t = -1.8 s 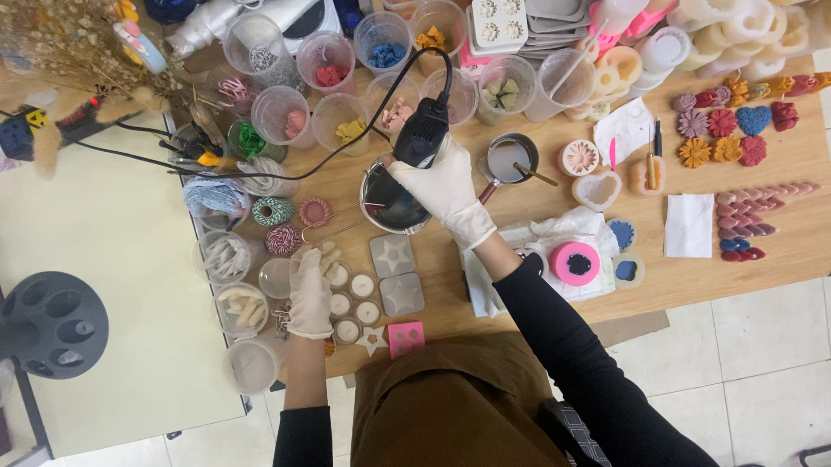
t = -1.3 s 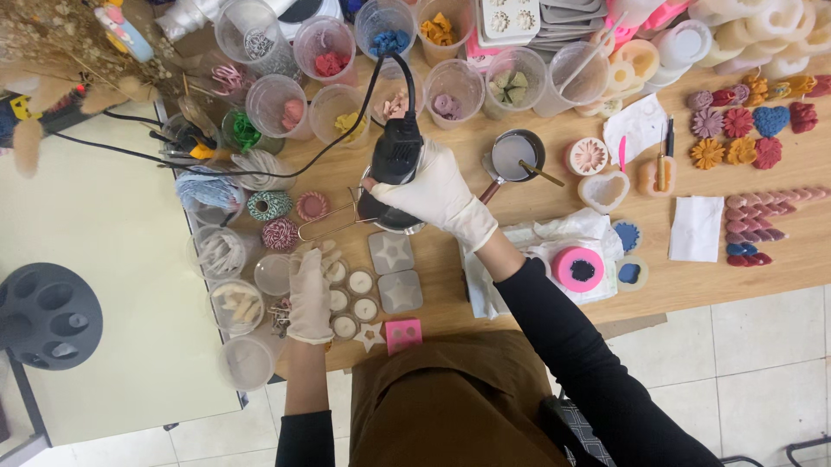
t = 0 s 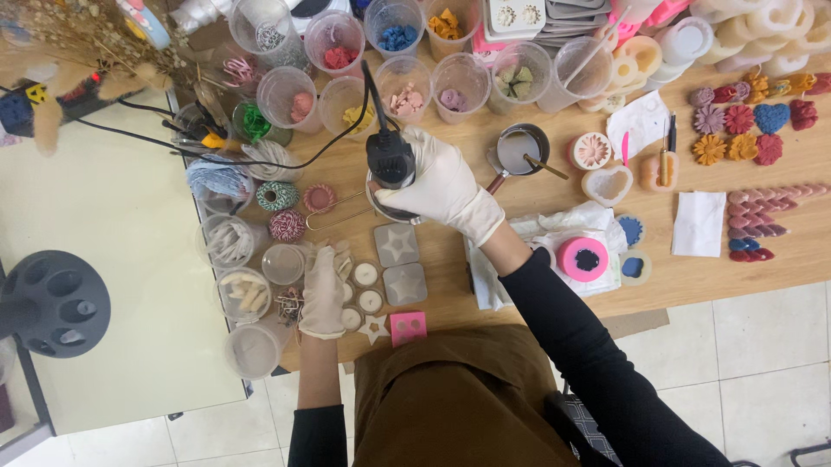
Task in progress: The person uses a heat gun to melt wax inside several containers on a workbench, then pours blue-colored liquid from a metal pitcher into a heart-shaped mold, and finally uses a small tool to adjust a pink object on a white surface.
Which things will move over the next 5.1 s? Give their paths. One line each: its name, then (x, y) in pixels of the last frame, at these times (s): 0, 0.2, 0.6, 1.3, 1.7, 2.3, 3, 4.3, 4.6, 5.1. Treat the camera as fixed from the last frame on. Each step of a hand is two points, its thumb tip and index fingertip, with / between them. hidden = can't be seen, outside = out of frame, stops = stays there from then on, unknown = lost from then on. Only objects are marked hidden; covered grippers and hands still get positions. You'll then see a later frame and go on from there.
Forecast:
black heat gun with red nozzle: (391, 161) (411, 134) (420, 124) (420, 131) (421, 136) (416, 145) (408, 148) (420, 139) stops
left hand: (326, 250)/(331, 242) (327, 252)/(332, 243) (333, 253)/(337, 243) (334, 254)/(340, 244) (332, 256)/(338, 246) (335, 263)/(342, 254) (352, 260)/(358, 248) (355, 251)/(358, 238) (354, 254)/(358, 241) (364, 245)/(368, 235)
right hand: (377, 193)/(384, 160) (388, 161)/(401, 129) (396, 147)/(409, 127) (400, 151)/(413, 128) (393, 157)/(412, 130) (387, 167)/(407, 137) (383, 168)/(396, 145) (395, 159)/(411, 137) stops

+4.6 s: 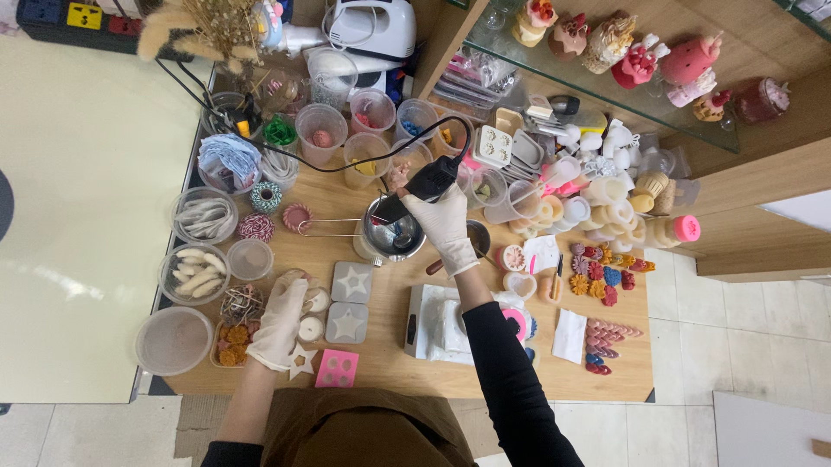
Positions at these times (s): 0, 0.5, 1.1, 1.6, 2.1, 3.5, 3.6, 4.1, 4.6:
black heat gun with red nozzle: (422, 185) (422, 184) (421, 187) (424, 188) (438, 186) (113, 419) outside outside (5, 318)
left hand: (301, 281)/(305, 275) (303, 283)/(307, 278) (304, 286)/(308, 279) (303, 284)/(306, 278) (304, 284)/(307, 279) (241, 346)/(174, 304) (166, 374)/(120, 316) outside outside
right hand: (401, 193)/(416, 184) (398, 192)/(415, 185) (401, 199)/(415, 190) (405, 202)/(416, 191) (421, 202)/(432, 178) (256, 307)/(217, 284) (216, 318)/(155, 292) (242, 346)/(206, 298) (377, 282)/(370, 258)

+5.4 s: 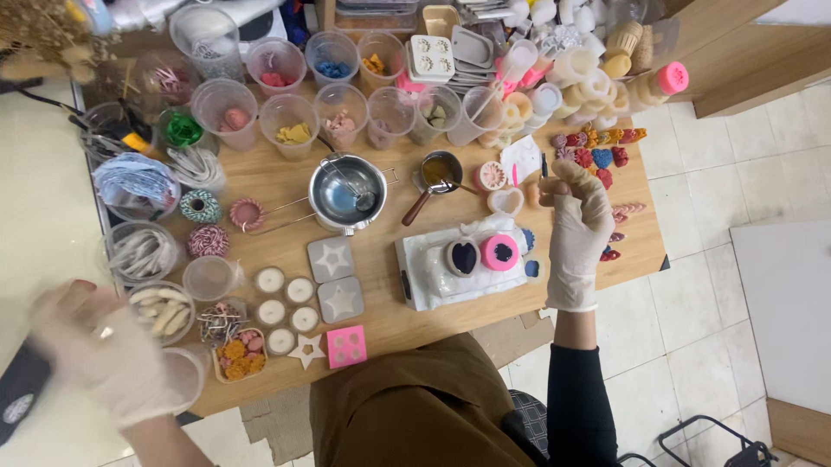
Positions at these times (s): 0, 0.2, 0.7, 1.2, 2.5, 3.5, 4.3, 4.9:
steel melting pot with wire handle: (347, 191) (347, 191) (318, 213) (322, 201) (333, 202) (344, 200) stops
round pink silicone mold: (501, 252) (501, 252) (501, 252) (501, 252) (496, 260) (573, 240) (547, 235) (543, 235)
left hand: (201, 286)/(129, 247) (296, 243)/(271, 175) (299, 282)/(292, 277) (326, 267)/(328, 262) (326, 307)/(291, 289) (348, 290)/(307, 270) (350, 298)/(320, 279) (362, 299)/(334, 283)
right hand: (558, 189)/(559, 167) (569, 181)/(569, 163) (590, 173)/(582, 161) (530, 254)/(530, 208) (494, 276)/(490, 243) (563, 253)/(575, 223) (541, 245)/(549, 220) (538, 244)/(546, 220)

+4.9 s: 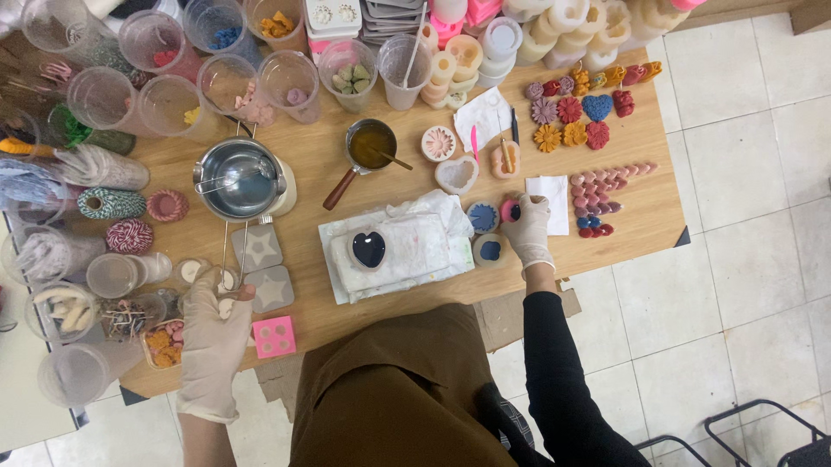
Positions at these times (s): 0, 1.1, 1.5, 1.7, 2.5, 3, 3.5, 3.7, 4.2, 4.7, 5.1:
steel melting pot with wire handle: (239, 179) (238, 187) (237, 193) (242, 193) (291, 192) (305, 203) (315, 211) (313, 214) (321, 220) (299, 224) (290, 227)
round pink silicone mold: (512, 211) (484, 239) (467, 256) stops
small metal spoon: (229, 182) (229, 182) (229, 194) (245, 191) (294, 199) (307, 181) (325, 187) (331, 182) (358, 209) (351, 246) (372, 254)
left hand: (250, 288)/(223, 271) (218, 235)/(252, 241) (225, 254)/(259, 264) (221, 254)/(256, 275) (278, 275)/(273, 288) (294, 283)/(275, 301) (302, 291)/(283, 308) (302, 293)/(287, 312) (316, 291)/(302, 313) (298, 295)/(287, 317) (288, 295)/(280, 313)
right hand: (505, 222)/(515, 194) (410, 202)/(399, 189) (250, 213)/(245, 203) (236, 204)/(227, 185) (302, 201)/(279, 179) (340, 204)/(298, 188) (359, 217)/(316, 200) (357, 218)/(321, 203) (361, 222)/(354, 208) (385, 248)/(380, 246) (411, 287)/(394, 281)

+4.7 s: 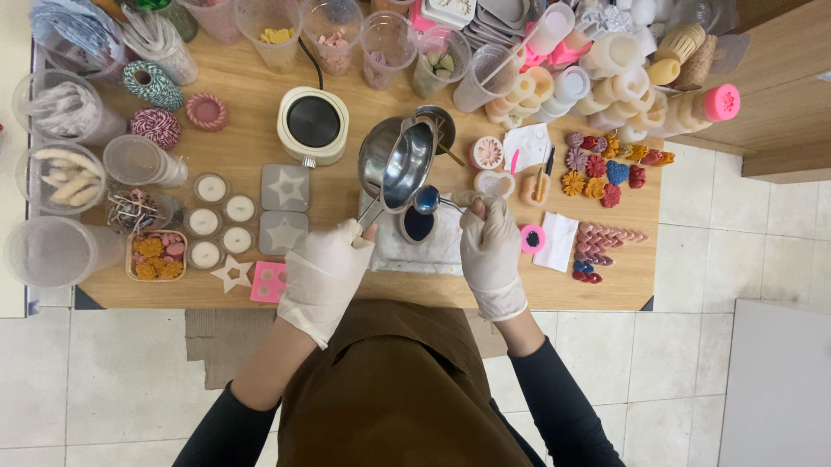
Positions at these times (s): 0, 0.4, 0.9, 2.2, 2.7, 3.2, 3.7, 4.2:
steel melting pot with wire handle: (399, 161) (389, 161) (388, 160) (405, 175) (401, 172) (379, 165) stops
small metal spoon: (428, 200) (433, 215) (431, 212) (411, 196) (408, 194) (424, 219) (427, 217) (427, 212)
left hand: (374, 228)/(355, 247) (364, 225)/(347, 241) (363, 227)/(346, 243) (379, 240)/(359, 260) (377, 235)/(357, 255) (356, 232)/(338, 247) stops
right hand: (473, 207)/(469, 204) (465, 254)/(458, 243) (460, 269)/(441, 254) (430, 197)/(422, 172) (438, 178)/(428, 179) (472, 229)/(462, 223) (450, 265)/(436, 248) (448, 258)/(434, 249)

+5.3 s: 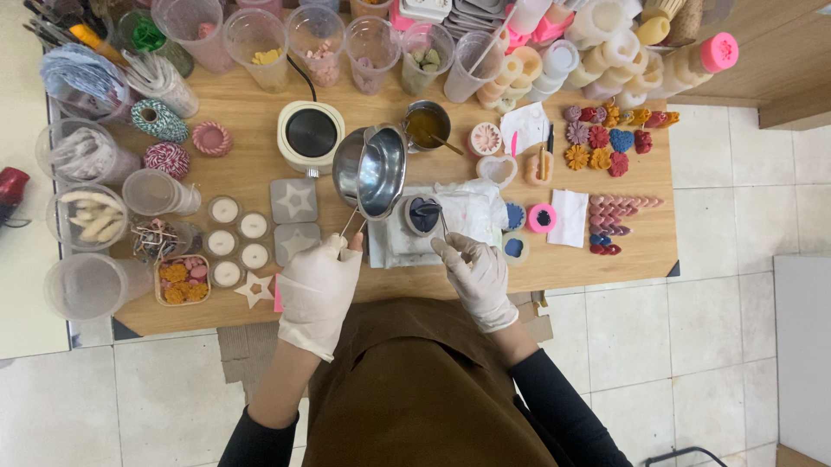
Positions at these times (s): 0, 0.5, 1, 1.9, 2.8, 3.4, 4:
small metal spoon: (427, 210) (429, 185) (386, 194) (425, 194) (426, 205) (428, 207) (385, 191)
right hand: (458, 249)/(436, 238) (461, 228)/(455, 214) (401, 190)/(396, 173) (460, 234)/(457, 218) (439, 261)/(439, 254) (447, 260)/(439, 245) (401, 192)/(394, 169)

